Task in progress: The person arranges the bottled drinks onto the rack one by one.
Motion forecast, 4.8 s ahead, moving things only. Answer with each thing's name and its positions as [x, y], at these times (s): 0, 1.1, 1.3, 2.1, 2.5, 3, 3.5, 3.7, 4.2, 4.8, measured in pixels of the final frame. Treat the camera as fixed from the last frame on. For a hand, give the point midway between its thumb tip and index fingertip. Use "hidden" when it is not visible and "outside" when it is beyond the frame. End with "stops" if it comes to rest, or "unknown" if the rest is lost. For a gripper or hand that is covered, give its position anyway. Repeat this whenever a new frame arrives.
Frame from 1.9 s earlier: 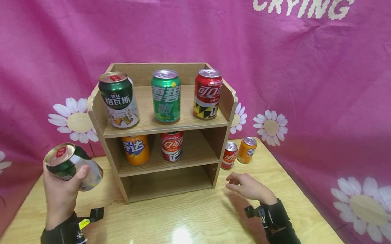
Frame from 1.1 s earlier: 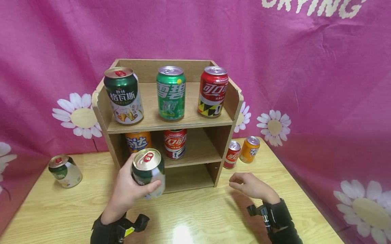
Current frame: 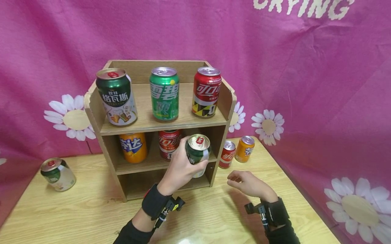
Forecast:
green and white kvass can: [198, 155] [201, 141] stops
left hand: [203, 148] [204, 132] [202, 134] [200, 140] [201, 139] [199, 140] [199, 139] [200, 139] [202, 140] [205, 141]

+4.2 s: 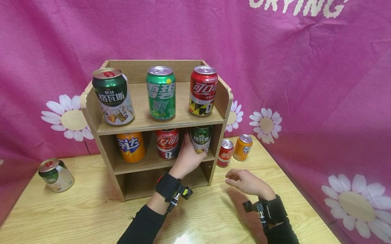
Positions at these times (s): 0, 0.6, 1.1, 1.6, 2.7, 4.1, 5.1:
small orange Fanta can: [243, 148] [243, 148] [243, 148] [243, 148] [243, 148] [242, 145] [245, 156]
left hand: [200, 139] [202, 140] [202, 141] [197, 148] [134, 179] [96, 172] [102, 173]
right hand: [226, 177] [227, 177] [227, 177] [227, 177] [242, 164] [243, 140] [245, 150]

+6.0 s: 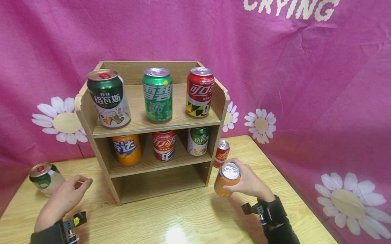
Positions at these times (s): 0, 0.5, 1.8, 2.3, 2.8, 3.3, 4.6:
small orange Fanta can: [227, 180] [204, 190] [164, 185] [157, 184] [148, 185] [142, 184] [140, 183]
right hand: [224, 174] [202, 185] [162, 183] [155, 182] [147, 179] [141, 177] [141, 179]

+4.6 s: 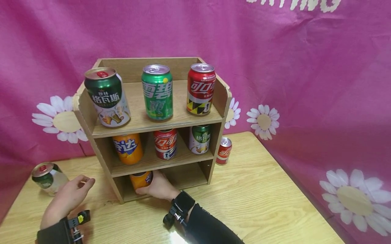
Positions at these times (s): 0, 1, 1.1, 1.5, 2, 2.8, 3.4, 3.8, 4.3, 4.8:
left hand: [100, 177] [99, 176] [99, 176] [100, 176] [99, 177] [100, 177] [100, 177] [101, 176] [103, 177] [92, 170]
right hand: [143, 177] [140, 178] [140, 178] [139, 179] [140, 178] [138, 179] [139, 178] [139, 177] [153, 177] [183, 188]

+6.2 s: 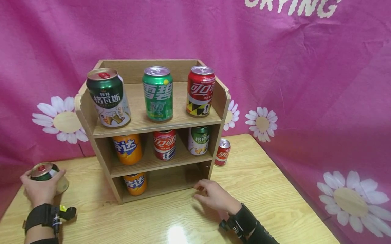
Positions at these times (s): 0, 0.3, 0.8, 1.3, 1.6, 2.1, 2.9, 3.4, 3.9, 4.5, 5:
green and white kvass can: [50, 179] [51, 180] [65, 170] [73, 170] [69, 177] [94, 179] [162, 188] [174, 190] [171, 181] [169, 179] [169, 178]
left hand: [55, 167] [57, 168] [72, 158] [83, 158] [82, 164] [106, 168] [173, 182] [182, 182] [179, 174] [173, 167] [174, 164]
right hand: [197, 190] [196, 190] [196, 190] [197, 188] [198, 187] [200, 186] [204, 184] stops

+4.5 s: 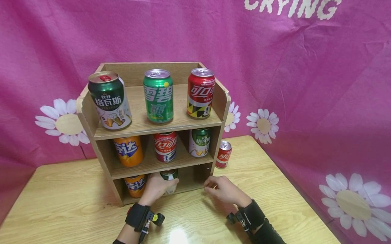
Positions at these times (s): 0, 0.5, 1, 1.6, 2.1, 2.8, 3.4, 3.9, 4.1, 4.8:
left hand: [174, 169] [175, 166] [174, 171] [173, 170] [173, 171] [173, 172] [174, 171] [169, 183] [164, 192] [113, 188]
right hand: [206, 185] [207, 185] [206, 185] [207, 185] [207, 185] [207, 185] [218, 174] [227, 149] [224, 148] [224, 154]

